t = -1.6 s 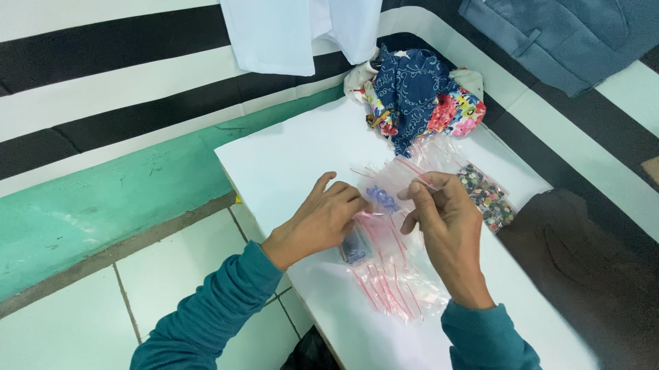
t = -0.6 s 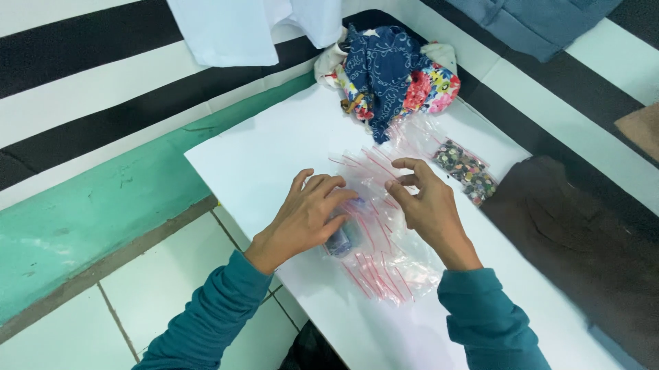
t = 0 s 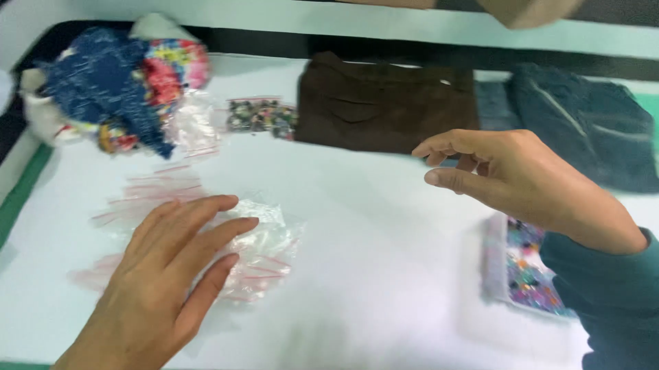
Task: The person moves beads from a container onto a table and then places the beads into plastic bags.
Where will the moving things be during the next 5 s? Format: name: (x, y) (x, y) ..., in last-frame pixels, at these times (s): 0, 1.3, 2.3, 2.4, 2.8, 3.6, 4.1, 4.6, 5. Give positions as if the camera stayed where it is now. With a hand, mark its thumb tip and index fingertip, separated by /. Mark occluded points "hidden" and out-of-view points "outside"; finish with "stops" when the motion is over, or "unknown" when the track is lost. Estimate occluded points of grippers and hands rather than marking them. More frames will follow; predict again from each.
round metallic bead: hidden hidden hidden hidden (533, 243) (413, 230) (380, 220) stops
round metallic bead: hidden hidden hidden hidden (524, 246) (417, 244) (383, 225) stops
left hand: (230, 260)/(248, 224) (485, 235)/(492, 233) (514, 248)/(516, 243) (513, 248)/(514, 244) (530, 243)/(529, 240) (410, 230)/(407, 232) (377, 224)/(377, 219) (469, 229)/(477, 223) (500, 239)/(507, 242)
right hand: (431, 177)/(418, 159) (547, 259)/(533, 254) (534, 266)/(529, 264) (534, 268)/(529, 265) (547, 250)/(539, 247) (427, 241)/(419, 233) (394, 225)/(385, 215) (498, 250)/(489, 238) (528, 266)/(522, 264)

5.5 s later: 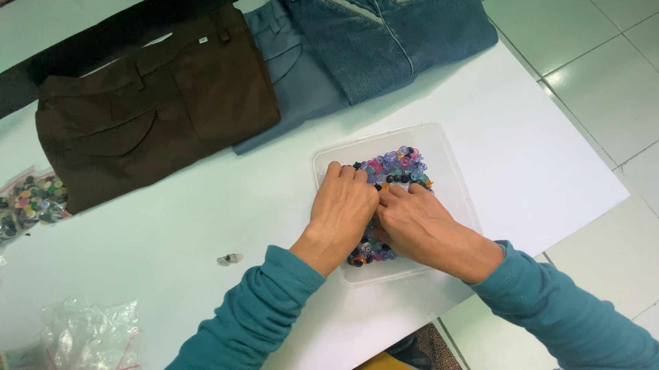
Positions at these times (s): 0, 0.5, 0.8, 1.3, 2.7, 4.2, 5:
round metallic bead: hidden hidden (359, 215) (255, 250) (222, 281) stops
round metallic bead: hidden hidden (371, 212) (295, 246) (234, 271) stops
left hand: (354, 205)/(357, 201) (367, 197)/(359, 202) (355, 214)/(347, 222) (241, 258)/(240, 255) (336, 252)/(346, 263) (353, 232)/(360, 253) (376, 208)/(384, 199)
right hand: (382, 226)/(384, 217) (385, 205)/(383, 202) (374, 213)/(374, 211) (297, 249)/(294, 245) (381, 256)/(380, 253) (437, 243)/(414, 261) (434, 218)/(400, 211)

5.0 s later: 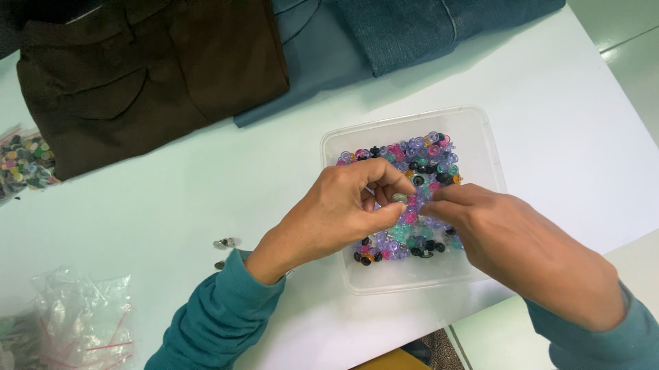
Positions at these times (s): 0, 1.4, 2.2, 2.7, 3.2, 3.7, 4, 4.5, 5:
round metallic bead: (401, 198) (394, 176) (359, 203) (200, 286) (215, 291) (211, 292) (217, 295) stops
round metallic bead: hidden hidden (408, 202) (340, 251) (229, 282) (230, 280) (236, 279) stops
left hand: (399, 209)/(410, 199) (390, 183)/(405, 165) (352, 214)/(368, 194) (196, 298)/(209, 278) (210, 303)/(217, 288) (210, 301)/(211, 284) (187, 305)/(199, 292) (344, 258)/(356, 241) (370, 206)/(377, 198)
right hand: (462, 220)/(422, 208) (439, 205)/(429, 209) (415, 201)/(413, 209) (342, 273)/(329, 247) (235, 292)/(225, 294) (242, 290)/(230, 288) (240, 302)/(226, 301) (424, 234)/(394, 225) (430, 237)/(392, 217)

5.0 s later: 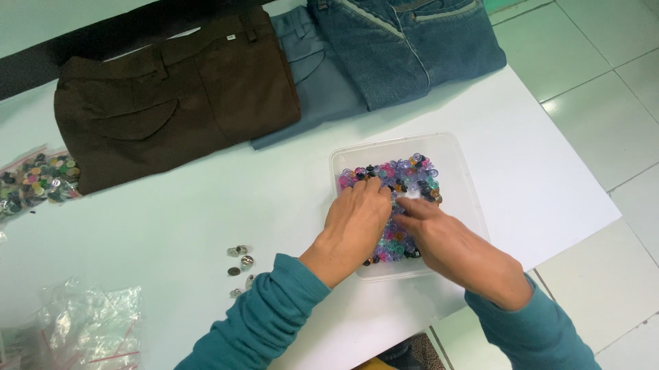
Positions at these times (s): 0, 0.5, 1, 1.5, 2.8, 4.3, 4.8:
round metallic bead: hidden hidden hidden (373, 168) (377, 166) (219, 280) (229, 308)
round metallic bead: hidden hidden hidden hidden (383, 169) (347, 232) (249, 302)
left hand: (368, 212)/(374, 205) (371, 195)/(382, 176) (373, 180)/(391, 161) (363, 175)/(380, 156) (375, 172)/(383, 156) (214, 284)/(228, 268) (228, 314)/(233, 295)
right hand: (420, 232)/(388, 219) (406, 190)/(397, 180) (396, 185)/(394, 182) (390, 174)/(386, 168) (390, 173)/(385, 170) (354, 242)/(347, 228) (259, 302)/(255, 292)

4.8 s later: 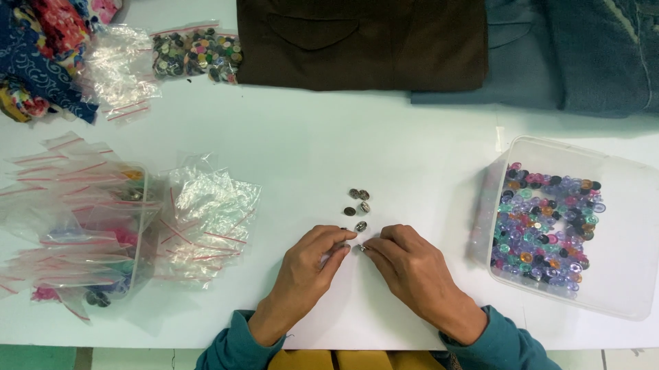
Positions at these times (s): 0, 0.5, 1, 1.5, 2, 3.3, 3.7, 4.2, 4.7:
round metallic bead: hidden hidden hidden hidden hidden (577, 204) (580, 202) (584, 200) (555, 193)
left hand: (344, 250)/(355, 235) (410, 226)/(426, 212) (512, 182)/(517, 185) (492, 180)/(500, 177) (491, 184)/(493, 196) (490, 189)/(508, 187) (492, 187)/(506, 183) (584, 218)/(599, 204) (544, 195)/(558, 188)
right hand: (371, 251)/(369, 240) (432, 307)/(428, 288) (563, 204)/(538, 185) (580, 255)/(542, 246) (586, 226)/(557, 210) (617, 202)/(578, 185) (567, 211)/(554, 204) (584, 207)/(568, 210) (593, 225)/(582, 218)

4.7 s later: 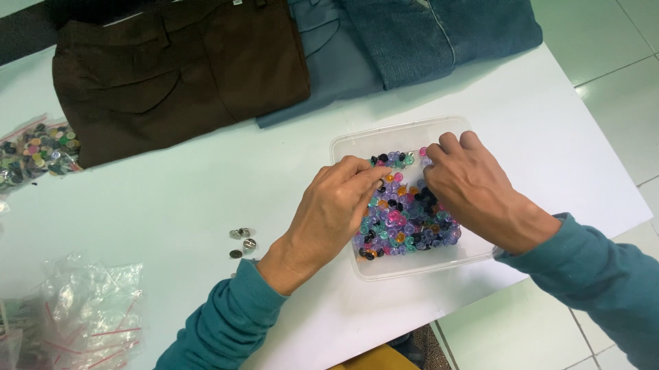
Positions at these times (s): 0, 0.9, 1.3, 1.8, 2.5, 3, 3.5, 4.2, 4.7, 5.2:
round metallic bead: (386, 177) (382, 184) (307, 223) (213, 325) (227, 319) hidden hidden hidden hidden hidden
round metallic bead: hidden (414, 214) (396, 211) (250, 335) (244, 312) hidden hidden hidden hidden hidden
empty clear zip bag: hidden hidden hidden hidden hidden (83, 315) (83, 315) (83, 315) (97, 308) (53, 325)
left hand: (374, 183)/(384, 172) (368, 190)/(379, 177) (297, 233)/(306, 214) (208, 334)/(204, 332) (218, 325)/(212, 315) outside/(66, 358) (100, 362)/(103, 345) (101, 367)/(105, 349) outside/(121, 355) outside/(107, 358)
right hand: (451, 183)/(443, 180) (420, 209)/(417, 214) (403, 207)/(399, 207) (258, 335)/(258, 334) (249, 311)/(243, 298) (107, 320)/(93, 305) (113, 307)/(131, 313) (122, 291)/(137, 302) (138, 293)/(127, 314) (71, 337)/(81, 334)

